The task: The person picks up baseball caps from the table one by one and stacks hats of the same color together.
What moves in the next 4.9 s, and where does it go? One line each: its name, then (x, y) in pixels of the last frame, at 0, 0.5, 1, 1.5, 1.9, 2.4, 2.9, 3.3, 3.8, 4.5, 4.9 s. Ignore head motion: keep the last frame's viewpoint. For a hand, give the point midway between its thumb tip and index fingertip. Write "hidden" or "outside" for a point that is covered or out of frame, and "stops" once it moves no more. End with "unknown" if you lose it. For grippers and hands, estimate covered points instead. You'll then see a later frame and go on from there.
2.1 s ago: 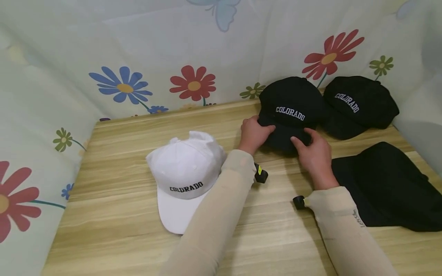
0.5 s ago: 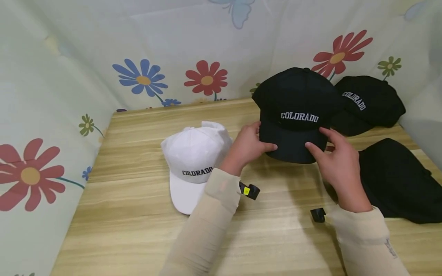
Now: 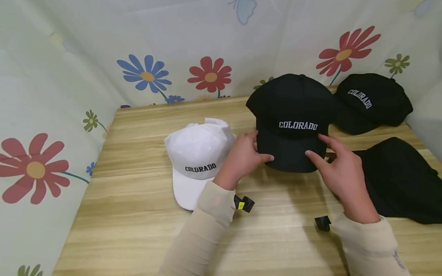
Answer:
black cap with COLORADO lettering: (295, 120) (286, 136) (280, 148) (275, 153) (275, 154) (275, 154) (275, 154) (272, 146) stops
left hand: (270, 146) (264, 161) (262, 171) (259, 178) (262, 184) (262, 184) (264, 184) (276, 180) (313, 181) (348, 169) (357, 167)
right hand: (314, 142) (307, 155) (302, 163) (295, 167) (294, 171) (295, 171) (297, 172) (310, 178) (338, 185) (378, 201) (379, 208)

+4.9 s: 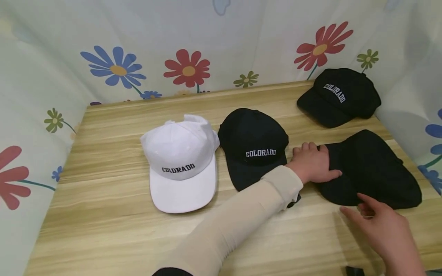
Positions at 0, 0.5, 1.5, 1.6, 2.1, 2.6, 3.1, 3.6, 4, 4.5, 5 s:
plain black cap: (367, 170) (368, 168) (365, 170) (365, 170) (361, 172) (361, 164) (348, 153) (334, 143) (312, 138) (291, 137) (276, 137)
left hand: (332, 160) (343, 154) (336, 169) (335, 169) (329, 166) (326, 159) (312, 154) (297, 143) (275, 135) (258, 137) (245, 138)
right hand: (352, 198) (356, 202) (377, 192) (381, 192) (388, 193) (383, 187) (375, 174) (360, 163) (340, 152) (321, 146) (308, 143)

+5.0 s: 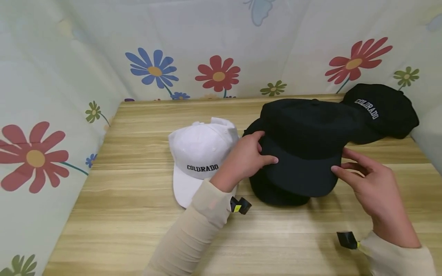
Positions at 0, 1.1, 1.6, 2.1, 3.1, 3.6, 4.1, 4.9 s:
plain black cap: (307, 146) (285, 147) (284, 158) (281, 159) (281, 159) (284, 148) stops
left hand: (272, 145) (259, 148) (257, 162) (258, 178) (258, 180) (264, 174) (297, 157) (340, 135)
right hand: (337, 156) (317, 150) (309, 160) (306, 168) (304, 171) (313, 169) (331, 157) (354, 140)

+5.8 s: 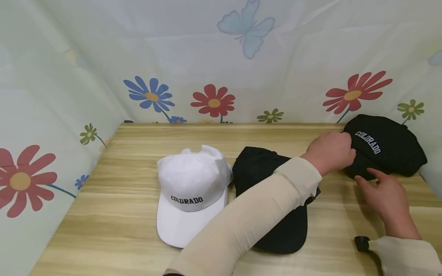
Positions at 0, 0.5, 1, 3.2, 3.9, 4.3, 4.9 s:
black cap with COLORADO lettering: (378, 145) (378, 145) (378, 145) (379, 144) (374, 138) (357, 140) (330, 144)
right hand: (363, 170) (369, 168) (370, 168) (397, 164) (397, 157) (384, 158) (357, 160)

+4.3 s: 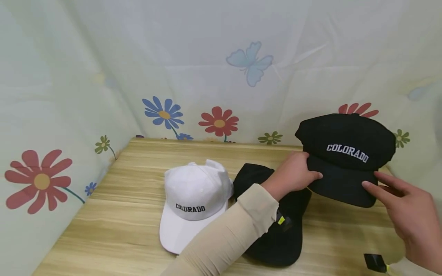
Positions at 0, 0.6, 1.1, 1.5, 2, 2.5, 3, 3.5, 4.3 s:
black cap with COLORADO lettering: (345, 157) (321, 160) (304, 167) (297, 172) (282, 182) (277, 188) (278, 193) (277, 197) (275, 205)
left hand: (316, 163) (294, 169) (279, 175) (271, 181) (257, 191) (252, 197) (252, 201) (253, 205) (251, 210)
right hand: (371, 175) (347, 176) (329, 183) (321, 189) (310, 196) (305, 201) (305, 206) (303, 210) (299, 218)

